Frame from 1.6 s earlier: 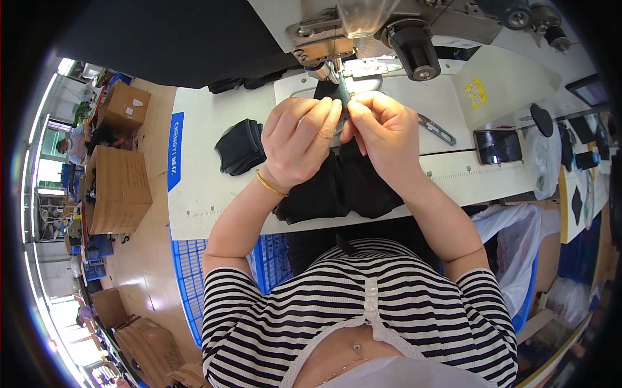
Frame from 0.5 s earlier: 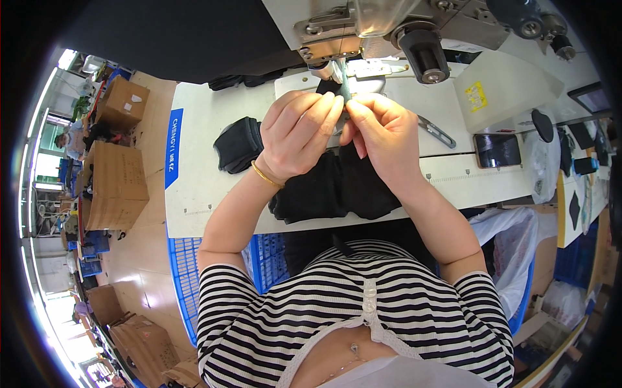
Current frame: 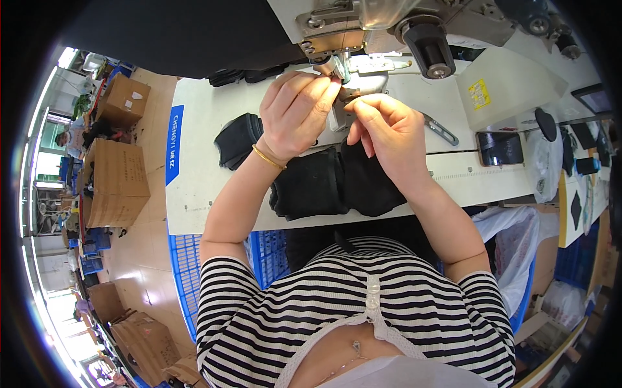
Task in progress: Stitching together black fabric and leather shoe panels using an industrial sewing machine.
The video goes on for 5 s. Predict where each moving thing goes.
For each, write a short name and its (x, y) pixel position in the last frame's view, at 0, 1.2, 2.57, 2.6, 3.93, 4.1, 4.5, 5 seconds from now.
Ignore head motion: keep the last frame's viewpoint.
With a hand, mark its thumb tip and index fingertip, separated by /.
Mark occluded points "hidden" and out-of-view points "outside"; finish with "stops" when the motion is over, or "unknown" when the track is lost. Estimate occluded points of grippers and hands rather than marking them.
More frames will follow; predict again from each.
stitched black shoe panel: (333, 82) (330, 89) (232, 140) stops
black fabric panel: (308, 184) (308, 184) (296, 209) (297, 210) (348, 190) (362, 186) (359, 180) (360, 166)
left hand: (323, 101)/(335, 82) (324, 90)/(332, 78) (330, 166)/(321, 143) (332, 168)/(324, 148) (343, 153)/(341, 148) (348, 156)/(342, 150) (352, 149)/(347, 138) (341, 132)/(341, 122)
right hand: (358, 106)/(347, 113) (360, 120)/(351, 128) (389, 157)/(402, 133) (388, 158)/(400, 134) (377, 159)/(376, 147) (376, 161)/(373, 150) (373, 157)/(372, 147) (369, 162)/(373, 148)

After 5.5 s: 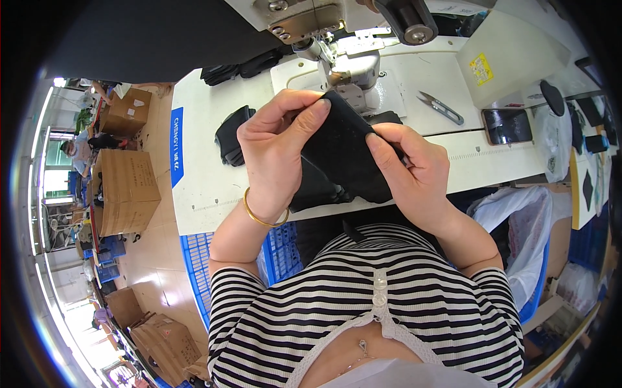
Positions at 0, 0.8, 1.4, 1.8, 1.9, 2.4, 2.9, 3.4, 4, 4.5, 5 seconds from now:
black fabric panel: (341, 142) (322, 111) (320, 112) (320, 113) (319, 111) (325, 106) (321, 109) (315, 97) (317, 86) (329, 87) (329, 79)
black leather panel: hidden (333, 157) (331, 158) (330, 157) (328, 154) (333, 150) (329, 151) (320, 138) (315, 119) hidden hidden
right hand: (370, 143)/(370, 136) (357, 108)/(350, 107) (359, 108)/(349, 112) (358, 108)/(348, 112) (356, 106)/(347, 109) (361, 121)/(351, 125) (361, 124)/(351, 125) (354, 109)/(345, 112) (347, 90)/(337, 90) (355, 101)/(345, 94) (357, 99)/(348, 107)

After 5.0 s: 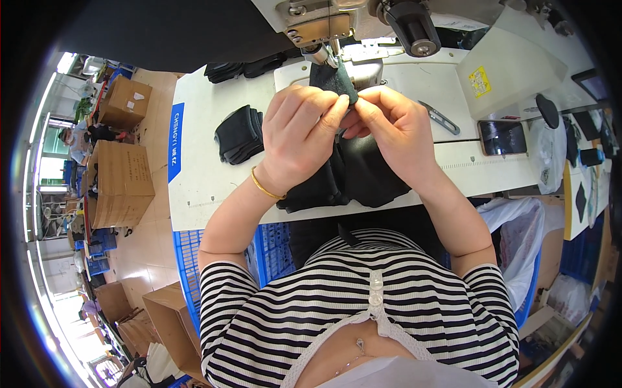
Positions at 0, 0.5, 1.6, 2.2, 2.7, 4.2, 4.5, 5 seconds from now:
black fabric panel: (334, 81) (334, 81) (331, 78) (331, 76) (335, 74) (324, 75) (319, 80) (240, 117)
left hand: (333, 117)/(342, 100) (333, 122)/(343, 99) (341, 119)/(347, 96) (325, 115)/(336, 95) (322, 101)/(329, 79) (320, 74)/(323, 66) (318, 76)/(318, 61) (224, 120)/(227, 96)
right hand: (360, 102)/(350, 109) (363, 100)/(352, 108) (358, 103)/(354, 115) (352, 101)/(347, 114) (351, 92)/(341, 103) (341, 123)/(333, 132) (366, 129)/(368, 122) (378, 150)/(393, 120)

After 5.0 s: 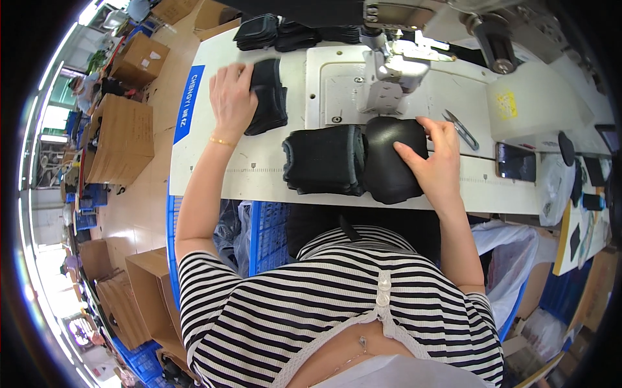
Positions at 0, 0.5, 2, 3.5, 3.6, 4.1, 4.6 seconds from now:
black fabric panel: (321, 160) (332, 163) (389, 155) (368, 116) (369, 111) (370, 96) (368, 98)
black leather panel: (394, 158) (389, 157) hidden (384, 159) (384, 152) (382, 134) (382, 136)
left hand: (247, 88)/(255, 64) (344, 141)/(343, 123) (389, 131)/(389, 120) (372, 78)/(373, 73) (373, 71)/(374, 67) (369, 58)/(369, 56) (365, 54)/(366, 50)
right hand: (400, 148)/(420, 122) (414, 139)/(421, 129) (403, 144)/(401, 131) (398, 130)/(392, 129) (400, 124)/(392, 123) (398, 109)/(391, 107) (401, 106)/(391, 106)

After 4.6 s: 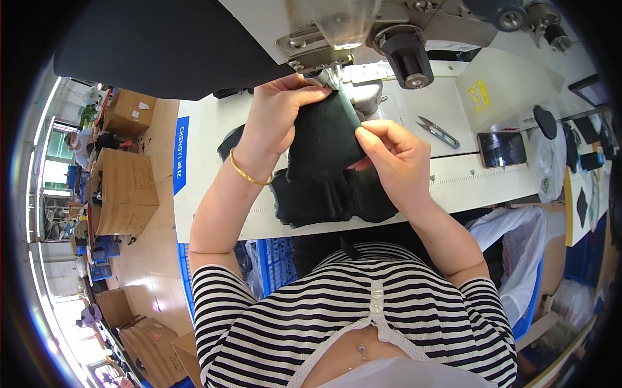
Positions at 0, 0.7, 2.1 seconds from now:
black fabric panel: (324, 136) (322, 133) (317, 114)
black leather panel: (328, 177) (327, 171) (317, 145)
left hand: (322, 88)/(321, 84) (321, 94)/(323, 83) (304, 68)/(305, 54)
right hand: (362, 132)/(354, 133) (361, 146)/(353, 148) (353, 120)/(345, 124)

